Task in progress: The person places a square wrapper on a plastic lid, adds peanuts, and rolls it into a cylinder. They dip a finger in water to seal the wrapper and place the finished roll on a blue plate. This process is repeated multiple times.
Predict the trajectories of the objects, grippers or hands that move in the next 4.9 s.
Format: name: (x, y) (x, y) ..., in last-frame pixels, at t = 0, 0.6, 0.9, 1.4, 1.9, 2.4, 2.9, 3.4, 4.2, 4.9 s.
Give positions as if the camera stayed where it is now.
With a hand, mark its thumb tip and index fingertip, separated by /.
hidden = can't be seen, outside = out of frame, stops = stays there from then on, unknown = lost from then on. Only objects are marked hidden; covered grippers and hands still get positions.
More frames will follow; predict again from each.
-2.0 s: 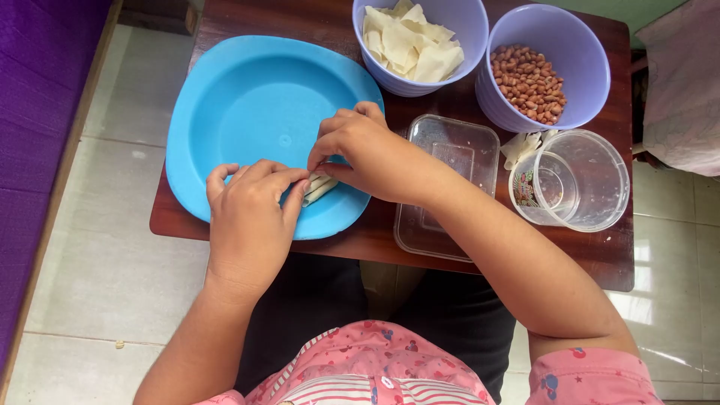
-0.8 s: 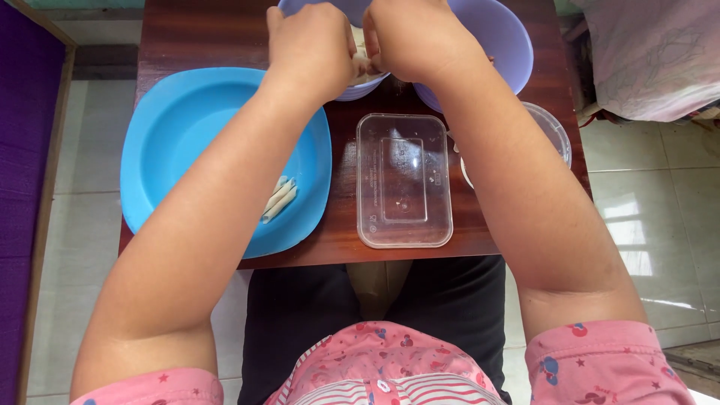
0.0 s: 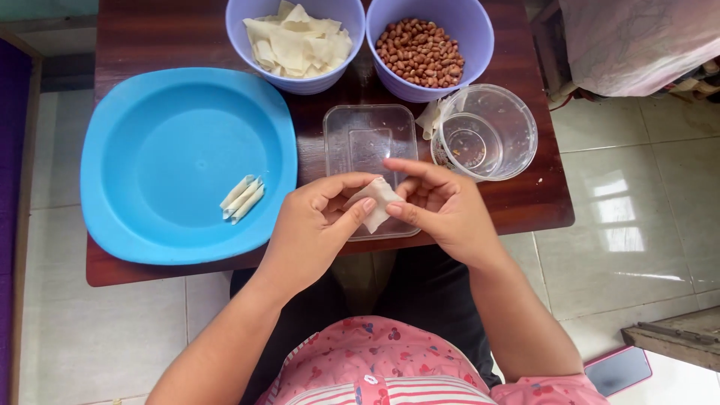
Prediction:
white pastry wrapper: (375, 204) (388, 186) (377, 189) (378, 186) (370, 192) (374, 187) (374, 187) (374, 187) (368, 187) (364, 190)
left hand: (370, 204)/(376, 182) (369, 194)/(376, 205) (356, 185)/(378, 191) (370, 194)/(376, 185) (375, 214)/(377, 208) (400, 78)/(408, 67) (378, 40)/(379, 48) (430, 157)/(430, 129) (366, 210)/(366, 206) (359, 212)/(361, 213)
right hand: (391, 211)/(389, 163) (399, 193)/(397, 193) (396, 200)/(383, 199) (379, 207)/(378, 200) (382, 217)/(382, 214) (441, 67)/(432, 60) (426, 62)/(412, 61) (443, 96)/(452, 77) (376, 201)/(373, 195) (369, 209)/(365, 203)

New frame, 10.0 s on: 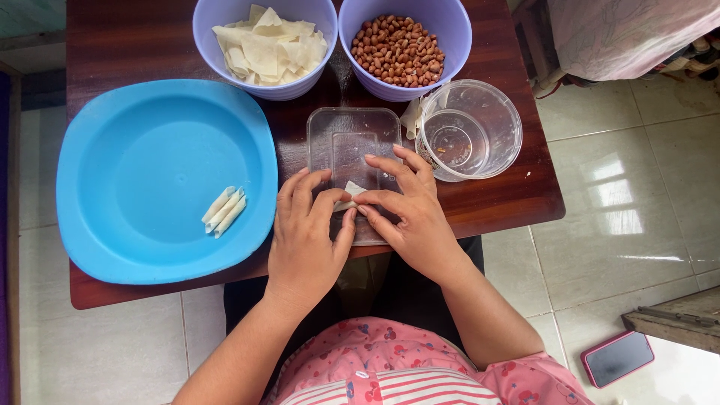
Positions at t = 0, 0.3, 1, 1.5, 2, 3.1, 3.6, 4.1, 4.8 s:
right hand: (360, 208)/(354, 200) (359, 205)/(354, 198) (359, 206)/(355, 199) (358, 205)/(357, 199) (359, 211)/(360, 202) (441, 196)/(441, 169) (431, 181)/(457, 170) (418, 183)/(394, 168) (371, 202)/(356, 199)

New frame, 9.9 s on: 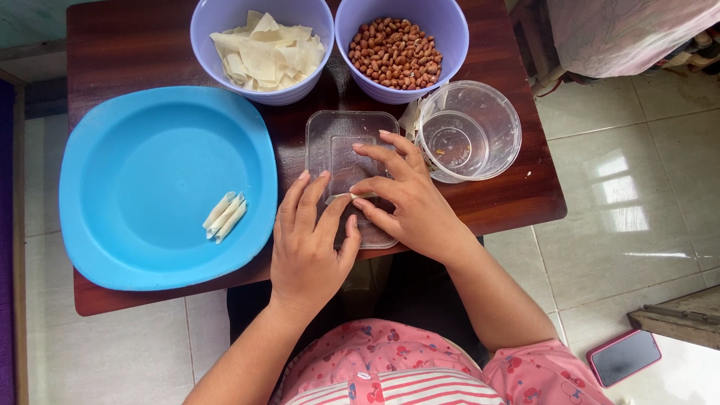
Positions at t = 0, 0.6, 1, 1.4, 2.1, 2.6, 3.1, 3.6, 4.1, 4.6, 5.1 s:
white pastry wrapper: (350, 197) (357, 201) (367, 208) (361, 208) (360, 210) (253, 223) (209, 200) (210, 206) (212, 208) (217, 205) (217, 205)
left hand: (351, 215)/(349, 198) (353, 215)/(349, 189) (355, 217)/(356, 203) (353, 215)/(350, 202) (358, 217)/(355, 197) (255, 231)/(246, 208) (205, 208)/(201, 199) (204, 214)/(199, 208) (212, 228)/(201, 212) (192, 129)/(184, 111) (236, 52)/(217, 41)
right hand: (357, 202)/(356, 194) (361, 205)/(358, 197) (363, 209)/(359, 212) (364, 215)/(357, 186) (363, 213)/(357, 205) (257, 230)/(257, 217) (218, 200)/(225, 193) (222, 203)/(221, 201) (227, 203)/(222, 202) (235, 56)/(220, 46) (283, 55)/(279, 50)

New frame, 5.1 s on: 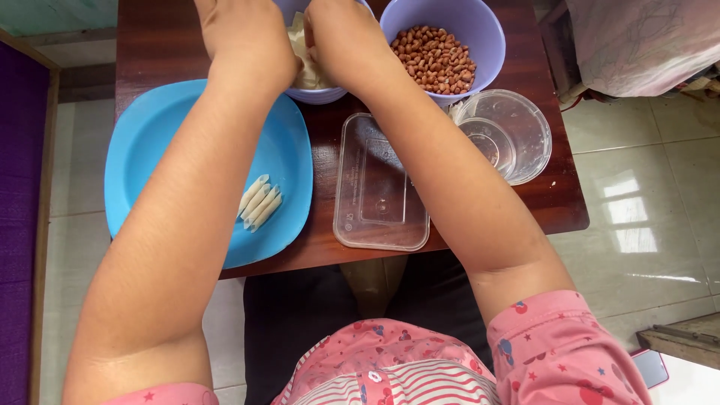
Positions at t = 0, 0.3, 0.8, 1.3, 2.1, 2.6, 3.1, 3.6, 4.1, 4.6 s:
white pastry wrapper: hidden (302, 15) (390, 215) (388, 205) (386, 200) (392, 200) (406, 200) (406, 200) (397, 196) (389, 193)
left hand: (274, 50)/(256, 38) (300, 24)/(278, 6) (369, 232)/(363, 171) (377, 216)/(384, 181) (382, 216)/(385, 208) (384, 222)/(385, 212) (430, 137)/(430, 128) (411, 45)/(412, 52) (452, 91)/(452, 86) (391, 217)/(389, 208)
right hand: (321, 55)/(318, 51) (313, 18)/(322, 9) (408, 228)/(404, 219) (398, 206)/(397, 201) (393, 208)/(384, 193) (396, 216)/(392, 209) (483, 114)/(474, 96) (456, 68)/(442, 57) (474, 91)/(482, 78) (402, 200)/(396, 191)

